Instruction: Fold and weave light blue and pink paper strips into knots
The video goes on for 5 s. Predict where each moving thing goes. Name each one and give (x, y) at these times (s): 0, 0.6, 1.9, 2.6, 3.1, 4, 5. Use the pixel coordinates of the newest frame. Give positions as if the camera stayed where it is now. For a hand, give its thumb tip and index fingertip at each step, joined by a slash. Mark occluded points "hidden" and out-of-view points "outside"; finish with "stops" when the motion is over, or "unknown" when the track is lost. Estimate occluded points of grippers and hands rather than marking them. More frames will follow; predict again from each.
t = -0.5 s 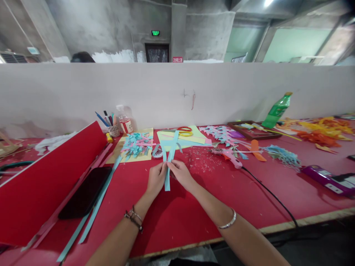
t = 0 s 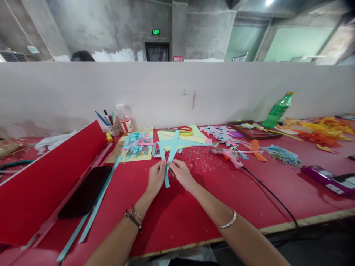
light blue paper strip: (170, 157) (171, 155) (171, 153) (171, 153) (170, 153) (179, 175) (169, 171)
light blue paper strip: (163, 154) (163, 152) (163, 151) (159, 151) (154, 150) (176, 182) (160, 175)
left hand: (166, 161)/(166, 171) (166, 161)/(168, 170) (168, 163)/(169, 170) (167, 161)/(167, 171) (164, 159)/(165, 167) (182, 194)/(181, 196) (150, 185)/(152, 190)

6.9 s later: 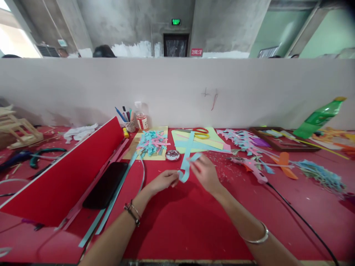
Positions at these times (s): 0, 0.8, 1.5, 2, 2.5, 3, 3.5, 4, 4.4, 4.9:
light blue paper strip: (186, 168) (181, 176) (179, 180) (179, 185) (182, 176) (183, 176) (182, 173) (184, 174) (184, 173) (182, 168)
left hand: (180, 173)/(182, 182) (178, 179)/(183, 186) (180, 178)/(178, 190) (180, 180)/(181, 189) (179, 174)/(178, 176) (176, 170)/(176, 174) (175, 169)/(177, 172) (174, 168)/(176, 171) (174, 168)/(175, 171) (169, 164)/(170, 167)
right hand: (194, 162)/(190, 162) (198, 165)/(192, 163) (184, 181)/(178, 174) (183, 180)/(182, 185) (184, 179)/(183, 181) (182, 182)/(181, 179) (186, 175)/(189, 185) (184, 180)/(182, 178) (184, 179)/(185, 180) (190, 172)/(192, 177)

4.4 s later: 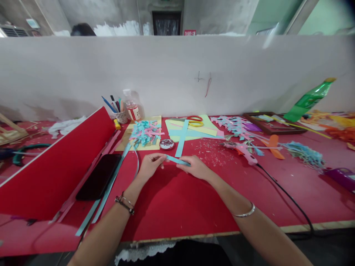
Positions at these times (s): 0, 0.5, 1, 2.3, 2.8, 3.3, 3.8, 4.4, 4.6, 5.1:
light blue paper strip: (177, 160) (175, 156) (173, 149) (177, 152) (183, 157) (190, 155) stops
light blue paper strip: (138, 164) (138, 164) (138, 164) (138, 164) (137, 157) (161, 169) (175, 159) (173, 168) (176, 164) (175, 164)
left hand: (166, 156)/(168, 160) (162, 153)/(163, 156) (155, 149)/(156, 150) (159, 152)/(159, 153) (145, 159)/(135, 158) (165, 164)/(166, 166) (171, 169)/(173, 170) (172, 169)/(172, 173) stops
right hand: (177, 166)/(178, 168) (183, 159)/(185, 164) (191, 147)/(188, 150) (194, 150)/(201, 156) (199, 154)/(203, 159) (178, 166)/(171, 157) (178, 168)/(176, 165) (176, 171)/(176, 170) (181, 161)/(181, 164) (179, 165)/(179, 167)

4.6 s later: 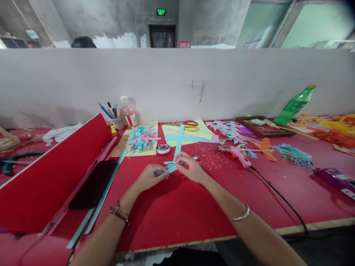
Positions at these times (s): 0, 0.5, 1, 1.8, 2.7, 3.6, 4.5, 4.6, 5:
light blue paper strip: (171, 168) (171, 168) (172, 172) (172, 176) (172, 171) (170, 167) stops
left hand: (168, 173)/(167, 177) (168, 172)/(167, 178) (169, 173)/(168, 177) (171, 177)/(170, 182) (168, 171)/(169, 172) (164, 164)/(167, 164) (166, 166)/(167, 169) stops
right hand: (177, 165)/(177, 168) (175, 170)/(175, 171) (177, 170)/(174, 165) (176, 176)/(179, 182) (177, 168)/(177, 173) (177, 167)/(179, 169) (173, 171)/(175, 176) (173, 171)/(177, 178) (174, 171)/(173, 178)

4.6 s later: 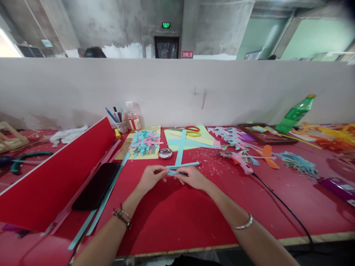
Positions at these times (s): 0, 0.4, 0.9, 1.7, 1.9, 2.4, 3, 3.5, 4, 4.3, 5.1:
light blue paper strip: (174, 173) (173, 172) (169, 163) (172, 158) (172, 161) (174, 168) (173, 167) (175, 162) (177, 164) (179, 164) (184, 165)
left hand: (169, 171)/(169, 173) (169, 170)/(170, 172) (155, 159)/(156, 162) (154, 158)/(155, 160) (156, 160)/(157, 162) (168, 167)/(170, 170) (164, 166)/(164, 170) (160, 163)/(160, 167) (160, 164)/(161, 168) (163, 167)/(163, 170) (177, 184)/(176, 168)
right hand: (176, 175)/(179, 182) (176, 175)/(175, 182) (183, 164)/(182, 170) (189, 156)/(192, 168) (190, 158)/(190, 162) (175, 170)/(175, 174) (182, 166)/(183, 169) (191, 161)/(190, 165) (192, 159)/(196, 165) (194, 160)/(199, 165) (193, 164)/(191, 161)

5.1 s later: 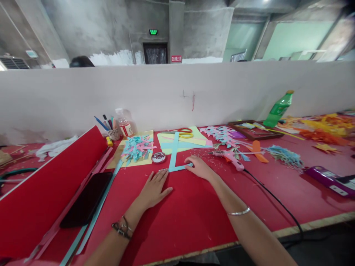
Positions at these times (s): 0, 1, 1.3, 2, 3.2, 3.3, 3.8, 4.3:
light blue paper strip: (179, 168) (176, 169) (176, 170) (174, 168) (177, 166) (181, 170) (181, 173) (193, 163)
light blue paper strip: (177, 168) (174, 169) (174, 170) (173, 168) (175, 162) (179, 169) (180, 172) (176, 176)
pink paper strip: hidden (100, 165) hidden hidden (155, 154) (158, 158) (161, 167) (180, 165)
left hand: (171, 189)/(170, 171) (110, 176)/(109, 173) unknown
right hand: (187, 166)/(185, 164) (189, 164)/(185, 166) (189, 165)/(185, 166) (188, 165)/(185, 166) (192, 157)/(191, 155) (192, 158)/(191, 157) (187, 160)/(184, 162) (174, 168)/(172, 170)

